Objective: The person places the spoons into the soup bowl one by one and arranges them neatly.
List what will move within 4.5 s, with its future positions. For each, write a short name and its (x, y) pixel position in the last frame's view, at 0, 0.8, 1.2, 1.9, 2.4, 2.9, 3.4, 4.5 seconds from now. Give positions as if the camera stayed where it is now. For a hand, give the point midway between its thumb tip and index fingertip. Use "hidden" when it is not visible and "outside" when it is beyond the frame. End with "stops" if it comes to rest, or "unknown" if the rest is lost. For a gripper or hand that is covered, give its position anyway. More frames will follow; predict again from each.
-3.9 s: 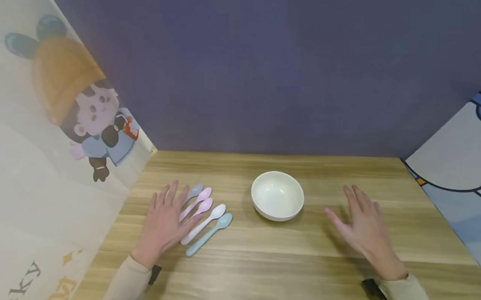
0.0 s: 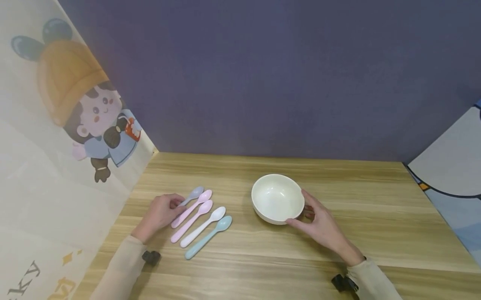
lavender plastic spoon: (186, 201) (186, 199) (190, 198) (200, 197) (206, 197) (215, 197) (222, 197) (238, 193)
left hand: (185, 206) (184, 204) (188, 202) (196, 201) (203, 201) (211, 201) (217, 200) (235, 197)

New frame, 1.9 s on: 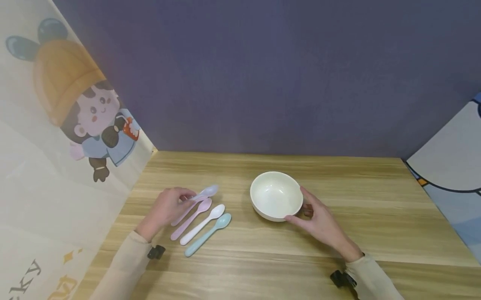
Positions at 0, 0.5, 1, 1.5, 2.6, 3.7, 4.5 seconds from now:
lavender plastic spoon: (198, 196) (205, 196) (214, 196) (220, 195) (237, 191) (255, 194) (260, 195)
left hand: (195, 200) (202, 199) (210, 199) (216, 198) (234, 195) (254, 198) (262, 197)

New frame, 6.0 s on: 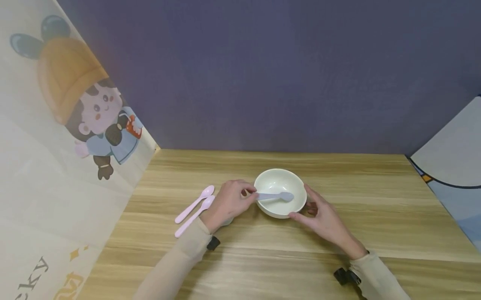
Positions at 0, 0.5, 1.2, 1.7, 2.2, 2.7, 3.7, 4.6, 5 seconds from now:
left hand: (260, 195) (253, 195) (239, 197) (232, 200) (229, 200) (226, 201) (217, 202) (209, 204) (208, 203)

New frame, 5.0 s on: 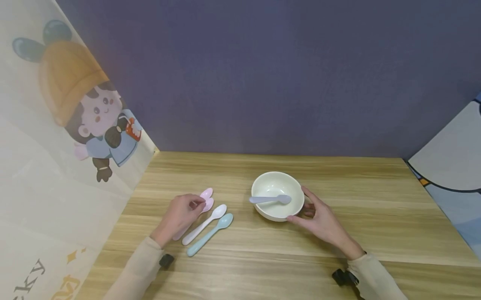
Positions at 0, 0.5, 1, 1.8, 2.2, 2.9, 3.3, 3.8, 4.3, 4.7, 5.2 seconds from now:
left hand: (206, 205) (201, 204) (198, 203) (197, 205) (196, 206) (197, 207) (195, 206) (194, 203) stops

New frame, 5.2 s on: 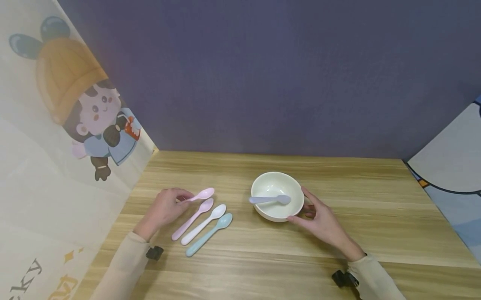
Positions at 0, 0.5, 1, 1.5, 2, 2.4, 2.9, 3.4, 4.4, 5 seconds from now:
pink plastic spoon: (194, 198) (196, 199) (199, 200) (202, 199) (204, 198) (206, 197) (210, 197) (214, 197) (224, 194) (231, 195)
left hand: (192, 202) (195, 202) (198, 202) (200, 202) (203, 200) (206, 200) (209, 199) (213, 199) (223, 196) (231, 198)

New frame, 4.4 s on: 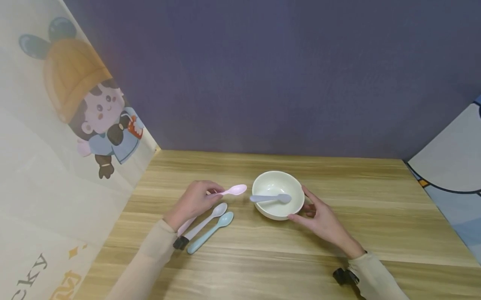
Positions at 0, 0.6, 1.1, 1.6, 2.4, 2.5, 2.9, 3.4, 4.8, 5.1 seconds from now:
pink plastic spoon: (225, 193) (233, 194) (238, 196) (242, 195) (252, 195) (255, 195) (260, 196) (266, 196) (270, 197) (269, 198)
left hand: (224, 195) (232, 196) (237, 198) (242, 197) (253, 198) (255, 198) (259, 199) (265, 198) (272, 199) (270, 199)

